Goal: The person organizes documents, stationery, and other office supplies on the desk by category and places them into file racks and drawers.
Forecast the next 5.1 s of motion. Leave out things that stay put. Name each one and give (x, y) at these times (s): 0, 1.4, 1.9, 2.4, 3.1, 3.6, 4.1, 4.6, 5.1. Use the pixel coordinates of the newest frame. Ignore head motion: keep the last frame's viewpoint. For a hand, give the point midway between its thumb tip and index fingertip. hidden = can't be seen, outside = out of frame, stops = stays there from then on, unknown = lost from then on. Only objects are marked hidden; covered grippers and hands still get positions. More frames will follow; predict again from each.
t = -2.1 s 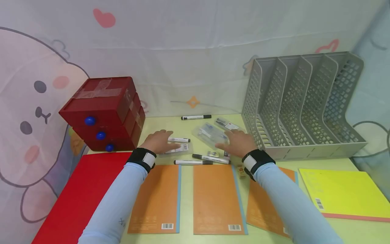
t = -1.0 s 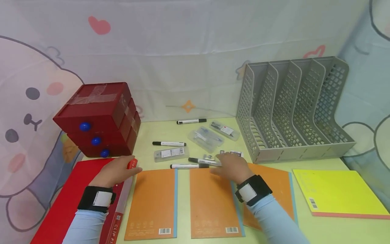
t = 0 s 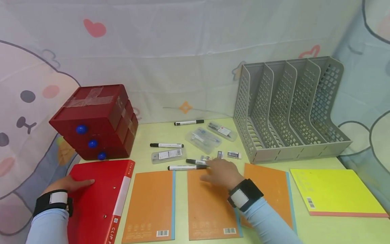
red clip file: (91, 205) hidden hidden (117, 188) (174, 157) (227, 119) (294, 76) (332, 68) (327, 72)
right hand: (208, 168) (208, 169) (205, 169) (191, 157) (210, 134) (252, 115) (317, 90) (346, 82) (350, 86)

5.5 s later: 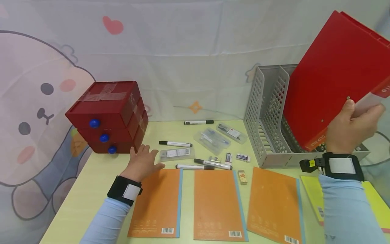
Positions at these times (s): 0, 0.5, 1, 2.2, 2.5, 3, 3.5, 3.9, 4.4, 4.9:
red clip file: (334, 78) (323, 102) stops
orange notebook with blue spine: (158, 203) (158, 203) (158, 203) (158, 203) (158, 203) (158, 203) (158, 203) (152, 207) (185, 167) (239, 135)
left hand: (168, 156) (168, 158) (169, 159) (163, 168) (159, 175) (163, 179) (163, 178) (165, 169) (167, 162) (166, 167)
right hand: (351, 97) (330, 117) (327, 124) (246, 138) (207, 163) (189, 185) (185, 180) (180, 183) (206, 151) (255, 130)

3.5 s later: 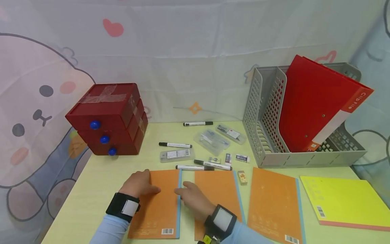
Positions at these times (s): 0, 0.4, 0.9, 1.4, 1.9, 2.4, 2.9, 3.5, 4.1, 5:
orange notebook with blue spine: (157, 203) (157, 206) (187, 165) (239, 134) (289, 117) (299, 106) (281, 109) (274, 116) stops
left hand: (163, 179) (166, 170) (167, 163) (166, 168) (166, 169) stops
right hand: (186, 181) (180, 184) (206, 151) (254, 130) (300, 115) (307, 106) (288, 111) (280, 124) (284, 121) (269, 135)

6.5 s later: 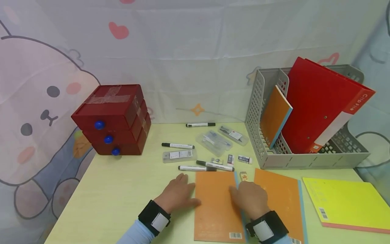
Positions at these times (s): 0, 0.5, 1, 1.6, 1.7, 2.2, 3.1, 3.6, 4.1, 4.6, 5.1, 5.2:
orange notebook with blue spine: (218, 205) (215, 202) (213, 198) (215, 175) (215, 175) (244, 144) (295, 116) (282, 111) (279, 119) stops
left hand: (202, 190) (200, 189) (202, 183) (199, 162) (198, 162) (190, 163) (176, 174) stops
right hand: (238, 188) (233, 184) (225, 174) (231, 164) (232, 163) (257, 144) (301, 119) (289, 118) (277, 135) stops

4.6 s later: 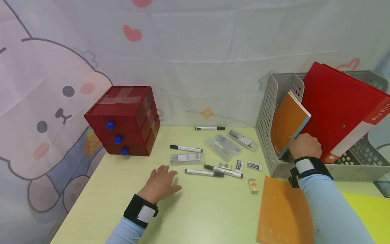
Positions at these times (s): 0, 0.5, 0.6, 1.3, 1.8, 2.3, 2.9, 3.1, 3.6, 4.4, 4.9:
right hand: (290, 142) (289, 144) (289, 145) (286, 147) (295, 160) (297, 189) (294, 191) (296, 190) (294, 189) (296, 187) (305, 184)

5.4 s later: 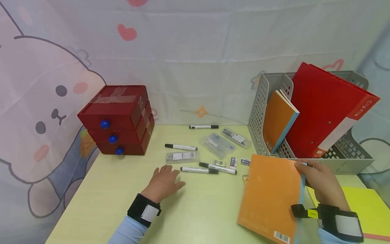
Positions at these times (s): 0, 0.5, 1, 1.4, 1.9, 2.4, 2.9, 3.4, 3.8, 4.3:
orange notebook with blue spine: (255, 194) (229, 178) (219, 177) (222, 171) (233, 154) (272, 130) (297, 117) (283, 116) (278, 122) (279, 121)
left hand: (188, 175) (204, 167) (201, 164) (196, 160) (192, 159) (186, 163) (184, 172) stops

